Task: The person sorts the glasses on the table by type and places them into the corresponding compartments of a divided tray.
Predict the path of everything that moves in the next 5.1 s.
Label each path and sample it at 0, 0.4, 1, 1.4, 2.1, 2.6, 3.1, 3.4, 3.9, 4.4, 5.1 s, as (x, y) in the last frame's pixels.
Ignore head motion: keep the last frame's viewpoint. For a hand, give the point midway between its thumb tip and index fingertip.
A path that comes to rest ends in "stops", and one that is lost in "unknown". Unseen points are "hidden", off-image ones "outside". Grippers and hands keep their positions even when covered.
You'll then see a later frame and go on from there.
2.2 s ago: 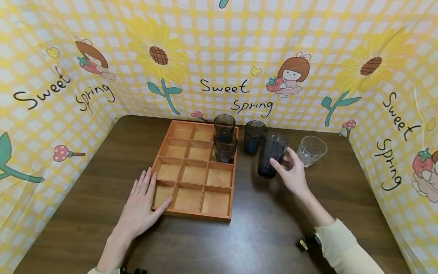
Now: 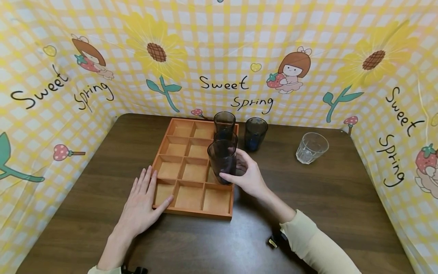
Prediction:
right hand: (218, 161) (215, 164) (215, 166) (215, 167) (215, 168) (214, 169) (215, 169) (215, 169) (214, 169) (220, 170) (242, 165)

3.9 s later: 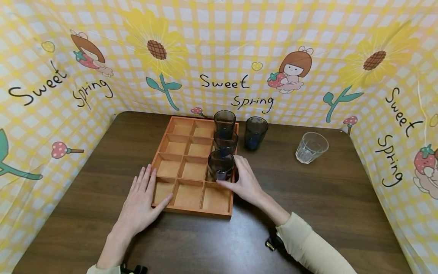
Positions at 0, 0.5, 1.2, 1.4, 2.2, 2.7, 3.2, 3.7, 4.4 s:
right hand: (214, 168) (220, 169) (242, 164) (250, 160) (257, 144) (253, 136) (249, 131) (246, 131) (252, 134)

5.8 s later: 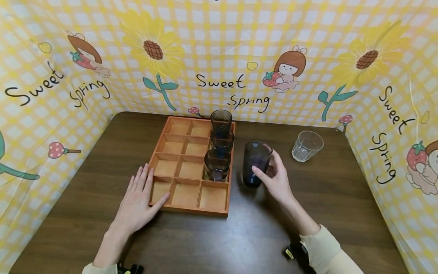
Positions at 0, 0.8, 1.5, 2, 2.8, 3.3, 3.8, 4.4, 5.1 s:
tall dark tinted glass: (256, 164) (243, 176) (225, 181) (220, 183) (219, 187) (216, 191) stops
right hand: (251, 157) (237, 169) (218, 175) (213, 182) (212, 187) (209, 192) (209, 192) (211, 189) (241, 175)

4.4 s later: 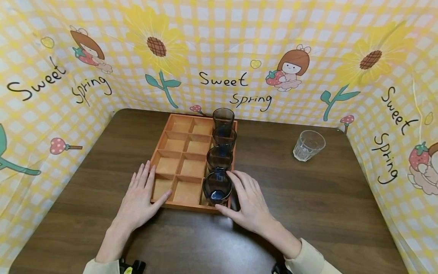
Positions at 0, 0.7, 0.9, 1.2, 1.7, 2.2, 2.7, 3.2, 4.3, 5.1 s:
short clear glass: (309, 145) (309, 145) (309, 145) (309, 145) (309, 145) (309, 145) (308, 146) (308, 145) (297, 141) (279, 131)
right hand: (213, 187) (244, 173) (253, 167) (267, 157) (294, 142) (310, 140) (311, 142) (302, 140) (294, 133) (276, 123)

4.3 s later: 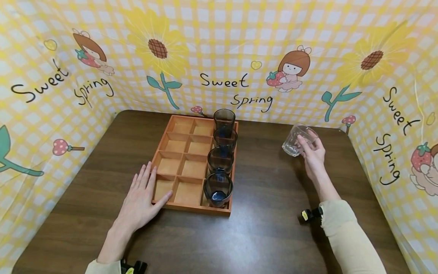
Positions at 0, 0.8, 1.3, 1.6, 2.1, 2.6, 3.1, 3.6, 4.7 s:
short clear glass: (298, 142) (279, 132) (267, 125) (260, 120) (244, 110) (222, 107) (204, 107) (198, 113) (196, 124)
right hand: (295, 134) (277, 124) (264, 116) (258, 110) (240, 100) (221, 99) (201, 101) (191, 110) (193, 122)

